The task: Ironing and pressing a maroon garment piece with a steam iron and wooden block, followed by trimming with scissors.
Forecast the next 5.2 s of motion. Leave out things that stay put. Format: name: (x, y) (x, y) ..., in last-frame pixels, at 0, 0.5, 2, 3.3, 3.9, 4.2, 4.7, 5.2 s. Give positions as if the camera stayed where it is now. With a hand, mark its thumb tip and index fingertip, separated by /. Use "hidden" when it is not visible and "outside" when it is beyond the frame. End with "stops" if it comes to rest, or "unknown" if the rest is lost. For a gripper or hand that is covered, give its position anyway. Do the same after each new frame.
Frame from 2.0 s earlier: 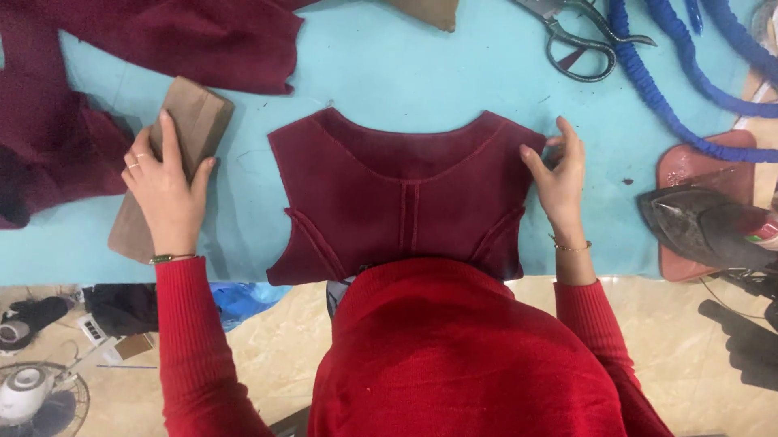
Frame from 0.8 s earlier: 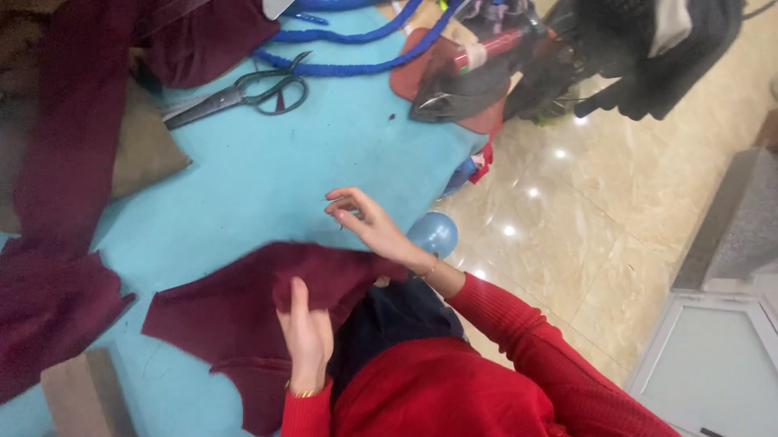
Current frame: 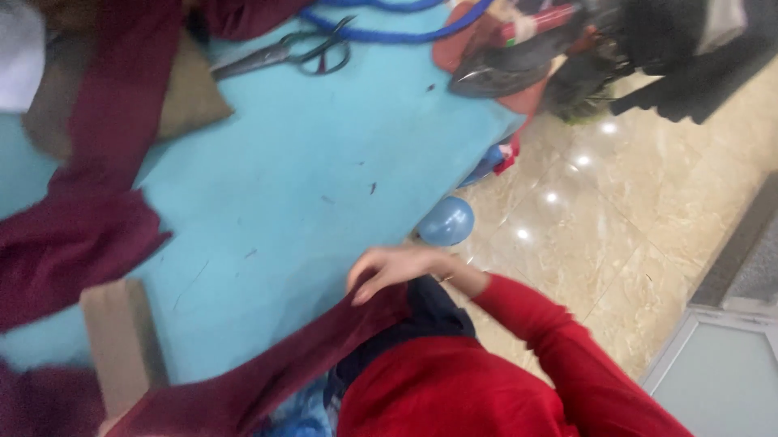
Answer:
maroon bodice piece: (274, 370) (318, 333) (294, 248) (293, 232) (283, 219) (286, 218) (266, 227) (282, 214)
right hand: (358, 302)/(352, 302) (482, 244)/(464, 243) (427, 190)/(425, 187) (290, 136)/(304, 134) (284, 107)/(276, 93) (276, 172)/(258, 145) (258, 211)/(233, 186) (279, 162)/(262, 136)

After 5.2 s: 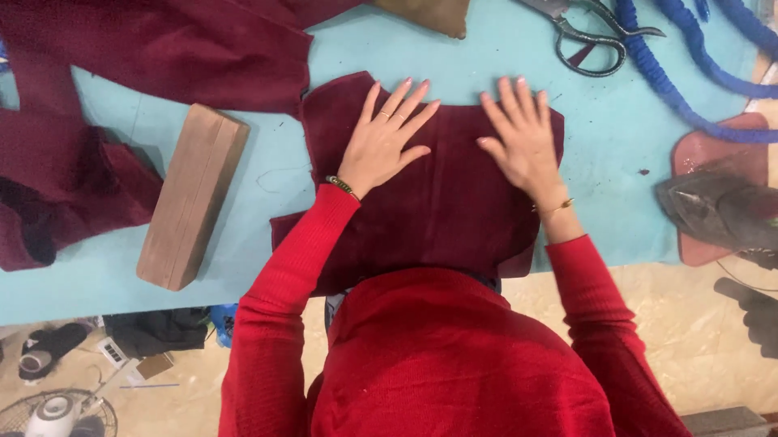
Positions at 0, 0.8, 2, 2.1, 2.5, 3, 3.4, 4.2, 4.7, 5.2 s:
maroon bodice piece: (432, 188) (434, 187) (419, 168) (423, 177) (353, 203) outside outside (50, 293) stops
maroon collar piece with black lining: (194, 58) (194, 58) (194, 58) (194, 58) (194, 58) (194, 58) (264, 139) (355, 169) (365, 176) (376, 162)
left hand: (431, 150)/(439, 101) (418, 159)/(416, 107) (431, 334)/(454, 255) (393, 294)/(373, 244) (380, 327)/(375, 270) outside outside (460, 199)/(452, 185) (451, 212)/(449, 187) (512, 218)/(501, 191)
right hand: (475, 140)/(481, 96) (492, 132)/(517, 83) (514, 207)/(553, 182) (509, 206)/(552, 184) (358, 268)/(360, 231) (274, 149)/(248, 116) (429, 175)/(396, 166) (452, 212)/(460, 193) (531, 259)/(554, 244) (523, 196)/(518, 185)

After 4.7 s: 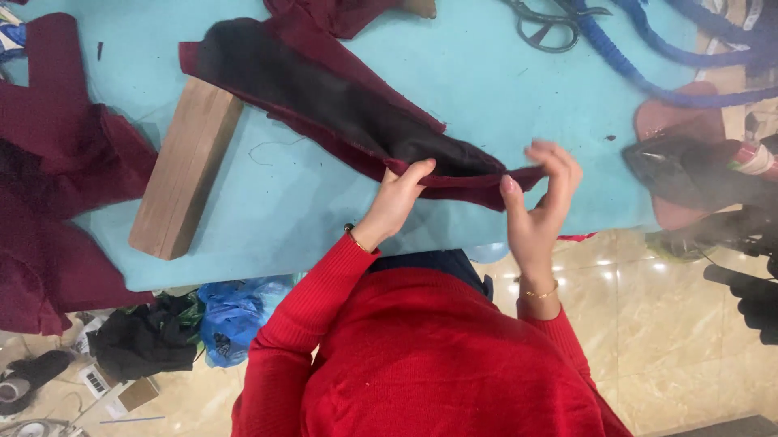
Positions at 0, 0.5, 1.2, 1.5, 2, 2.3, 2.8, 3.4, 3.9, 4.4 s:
maroon collar piece with black lining: (346, 115) (356, 100) (362, 93) (361, 95) (372, 87) (372, 85) (364, 91) (372, 81) (361, 68) (368, 78)
large tailor's scissors: (541, 21) (541, 21) (541, 21) (541, 21) (541, 21) (541, 21) (541, 21) (515, 6) (570, 69) (481, 144)
left hand: (431, 168)/(428, 146) (483, 146)/(473, 130) (488, 140)/(486, 128) (485, 136)/(482, 129) (477, 101)/(485, 99) (459, 94)/(461, 99) (436, 50)/(474, 32) outside/(419, 12) outside outside/(400, 10)
right hand: (501, 172)/(520, 155) (493, 136)/(488, 128) (495, 135)/(494, 129) (500, 136)/(500, 127) (532, 97)/(529, 77) (537, 34)/(535, 21) (539, 31)/outside (548, 35)/(555, 5) (573, 131)/(579, 119) (499, 169)/(468, 144)

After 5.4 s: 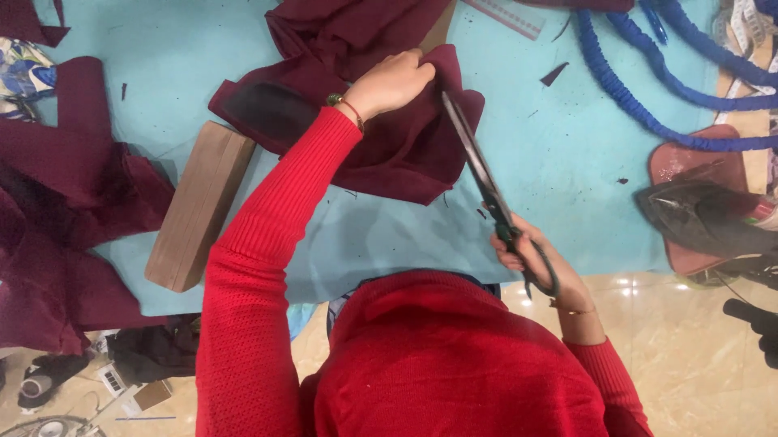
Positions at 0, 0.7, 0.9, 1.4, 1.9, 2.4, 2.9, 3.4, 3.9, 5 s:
maroon collar piece with black lining: (377, 136) (370, 145) (367, 147) (353, 157) (388, 160) (399, 149) (396, 144) (403, 147) (404, 150) (397, 167)
large tailor's scissors: (496, 204) (542, 83) (543, 89) stops
left hand: (425, 68)/(419, 85) (451, 226)/(448, 204) (415, 224)/(379, 210) (440, 231)/(435, 217) (504, 211)/(513, 194) (541, 177)/(544, 176) (523, 189)/(513, 155) (531, 187)/(528, 173) (513, 188)/(514, 164) (510, 226)/(507, 219)
right hand: (518, 234)/(482, 209) (539, 131)/(565, 84) (518, 139)/(531, 100) (462, 242)/(456, 191) (536, 192)/(551, 167) (535, 200)/(538, 183) (535, 183)/(540, 173) (532, 187)/(537, 177) (525, 173)/(529, 171) (526, 187)/(508, 178)

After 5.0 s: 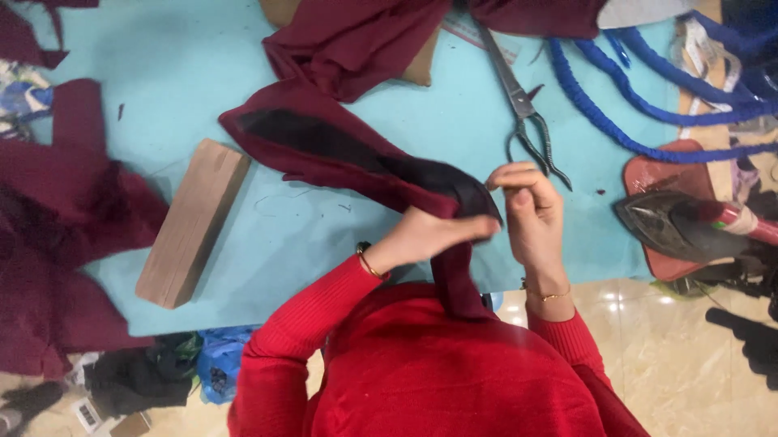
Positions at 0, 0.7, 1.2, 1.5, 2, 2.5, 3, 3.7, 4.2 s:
maroon collar piece with black lining: (389, 176) (356, 169) (359, 184) (365, 184) (370, 187) (397, 205) (407, 212) (410, 217) (412, 205)
left hand: (497, 228)/(494, 222) (371, 204)/(373, 184) (395, 193)/(406, 189) (385, 201)/(400, 198) (426, 218)/(420, 220) (435, 201)/(436, 172) (431, 193)/(432, 185) (430, 183)/(430, 179) (416, 212)/(428, 171)
right hand: (510, 191)/(493, 185) (444, 252)/(425, 230) (427, 201)/(415, 206) (420, 208)/(418, 221) (467, 206)/(428, 185) (437, 198)/(461, 183) (437, 203)/(441, 183) (440, 204)/(445, 191) (450, 209)/(453, 201)

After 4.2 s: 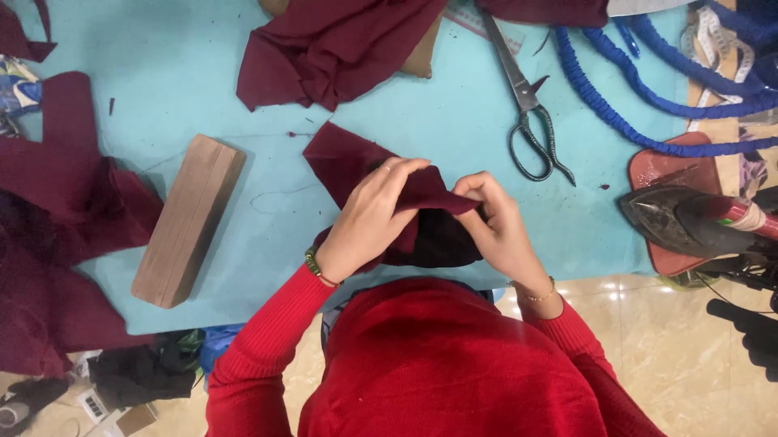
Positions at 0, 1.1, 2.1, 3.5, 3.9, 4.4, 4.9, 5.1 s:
maroon collar piece with black lining: (413, 200) (435, 148) (453, 180) (455, 187) (440, 195) (437, 199) (433, 199) (431, 199)
large tailor's scissors: (526, 100) (526, 100) (526, 100) (571, 197) (567, 210) stops
left hand: (417, 208)/(430, 165) (471, 183)/(475, 160) (458, 153)/(461, 170) (468, 158)/(473, 150) (455, 168)/(467, 160) (459, 173)/(470, 167) (457, 179)/(465, 177) (457, 181)/(465, 179)
right hand: (452, 205)/(455, 197) (479, 154)/(489, 128) (483, 175)/(484, 187) (542, 229)/(573, 182) (557, 247)/(587, 192) (561, 251)/(586, 193) (564, 258)/(582, 196) (565, 259)/(581, 197)

